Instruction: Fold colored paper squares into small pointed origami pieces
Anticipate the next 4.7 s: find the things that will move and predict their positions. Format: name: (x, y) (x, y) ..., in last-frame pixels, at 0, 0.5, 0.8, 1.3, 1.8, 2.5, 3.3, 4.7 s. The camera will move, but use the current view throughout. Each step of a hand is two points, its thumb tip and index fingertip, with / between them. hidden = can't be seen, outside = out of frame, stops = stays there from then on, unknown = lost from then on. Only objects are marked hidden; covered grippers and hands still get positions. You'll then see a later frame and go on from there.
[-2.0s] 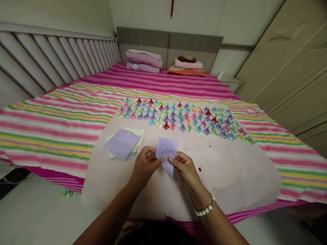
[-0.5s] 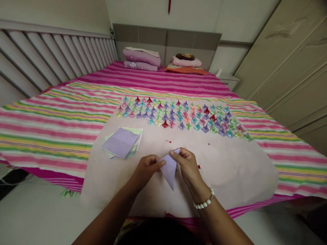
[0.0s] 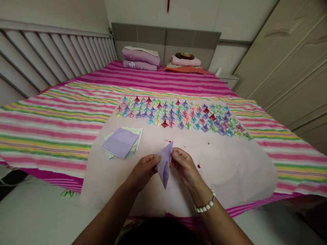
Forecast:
lavender origami paper piece: (165, 163) (166, 165) (167, 163) (165, 162) (163, 167) (165, 152) (164, 158) (164, 157)
left hand: (162, 156)/(161, 166) (162, 158)/(161, 167) (163, 158)/(160, 166) (168, 161)/(168, 157) (158, 166)/(163, 152) (163, 160)/(169, 156) (161, 155)/(162, 158) (159, 165)/(169, 162)
right hand: (172, 152)/(168, 152) (170, 154)/(167, 153) (168, 158)/(166, 154) (165, 161)/(163, 159) (170, 162)/(164, 158) (168, 159)/(168, 151) (162, 166)/(166, 166) (167, 166)/(165, 163)

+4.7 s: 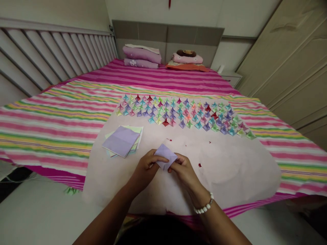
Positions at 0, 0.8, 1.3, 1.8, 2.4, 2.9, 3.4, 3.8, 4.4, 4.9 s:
lavender origami paper piece: (165, 156) (164, 155) (164, 147) (170, 159) (167, 153) (164, 155) (166, 160) (164, 163) (164, 162) (165, 158)
left hand: (159, 164)/(169, 161) (161, 152)/(155, 142) (163, 153)/(161, 153) (162, 163)/(164, 163) (155, 146)/(165, 151) (166, 166)/(155, 138) (161, 163)/(165, 160) (161, 161)/(165, 158) (165, 162)/(162, 157) (170, 160)/(168, 160)
right hand: (167, 164)/(166, 162) (166, 156)/(169, 160) (177, 148)/(170, 151) (170, 162)/(169, 151) (171, 153)/(173, 154) (171, 159)/(174, 158) (171, 163)/(172, 163) (168, 161)/(169, 158) (171, 160)/(168, 157) (169, 159)/(170, 160)

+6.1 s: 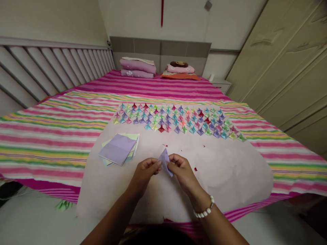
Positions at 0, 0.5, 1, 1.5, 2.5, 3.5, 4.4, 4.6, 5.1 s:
lavender origami paper piece: (165, 161) (160, 161) (159, 160) (161, 160) (163, 163) (167, 164) (159, 157) stops
left hand: (162, 161)/(161, 166) (160, 163)/(164, 161) (161, 163)/(165, 162) (160, 163)/(165, 156) (159, 164)/(164, 157) (165, 169)/(166, 165) (158, 155)/(158, 161) stops
right hand: (164, 162)/(166, 164) (163, 163)/(162, 167) (165, 164)/(161, 166) (165, 163)/(160, 158) (168, 164)/(162, 156) (167, 162)/(166, 156) (161, 164)/(160, 168) (161, 164)/(162, 169) (164, 165)/(163, 161)

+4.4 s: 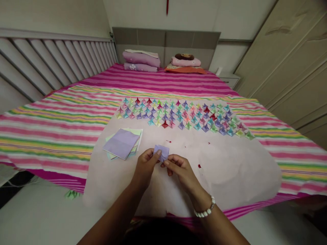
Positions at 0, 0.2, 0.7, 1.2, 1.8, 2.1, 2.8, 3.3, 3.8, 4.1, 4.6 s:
left hand: (162, 151)/(161, 157) (164, 151)/(162, 158) (162, 151)/(162, 159) (163, 151)/(166, 158) (162, 151)/(165, 152) (162, 151)/(166, 153) (164, 154)/(167, 161) (166, 156)/(165, 160) (164, 153)/(164, 152) (161, 151)/(164, 154) (168, 160)/(156, 154)
right hand: (165, 160)/(163, 164) (164, 159)/(165, 165) (167, 161)/(166, 157) (169, 160)/(169, 162) (165, 163)/(170, 161) (168, 159)/(171, 161) (168, 157)/(168, 162) (166, 160)/(165, 162) (162, 165)/(165, 169) (162, 164)/(166, 168) (167, 161)/(168, 159)

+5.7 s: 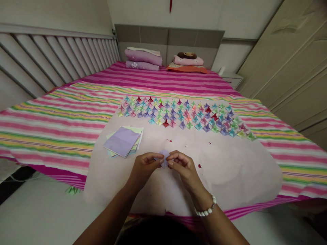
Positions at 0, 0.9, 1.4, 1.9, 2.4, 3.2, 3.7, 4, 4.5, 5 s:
lavender origami paper piece: (164, 159) (163, 160) (164, 155) (168, 161) (167, 160) (169, 161) (165, 155) (165, 153) (164, 159) (168, 153)
left hand: (165, 160)/(165, 158) (164, 160)/(163, 161) (167, 160)/(167, 155) (167, 162)/(163, 162) (166, 159)/(162, 160) (162, 163)/(170, 164) (165, 159)/(168, 157) (166, 156)/(167, 155) (166, 152)/(162, 161) (167, 156)/(163, 150)
right hand: (168, 162)/(168, 160) (166, 160)/(166, 162) (169, 157)/(170, 160) (171, 156)/(171, 162) (168, 159)/(167, 160) (172, 159)/(169, 156) (171, 154)/(168, 159) (166, 159)/(167, 162) (164, 162)/(168, 167) (167, 159)/(171, 165)

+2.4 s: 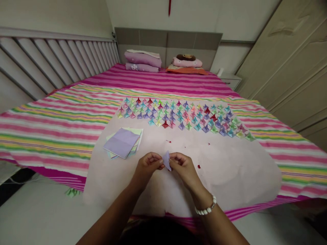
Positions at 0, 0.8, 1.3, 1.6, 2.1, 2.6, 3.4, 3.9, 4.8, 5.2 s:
lavender origami paper piece: (167, 161) (168, 161) (164, 155) (165, 154) (163, 160) (167, 154) (167, 159) stops
left hand: (165, 160)/(161, 161) (162, 164)/(169, 165) (164, 160)/(167, 157) (165, 157)/(166, 156) (165, 153)/(161, 161) (166, 157)/(162, 150) (168, 161)/(167, 159) (166, 158)/(166, 160) (167, 162)/(168, 155) (166, 161)/(168, 160)
right hand: (167, 160)/(167, 161) (171, 160)/(168, 156) (170, 155)/(168, 160) (165, 160)/(167, 163) (163, 163)/(168, 168) (166, 159)/(170, 166) (167, 161)/(168, 158) (169, 162)/(169, 160) (168, 160)/(173, 149) (168, 160)/(168, 153)

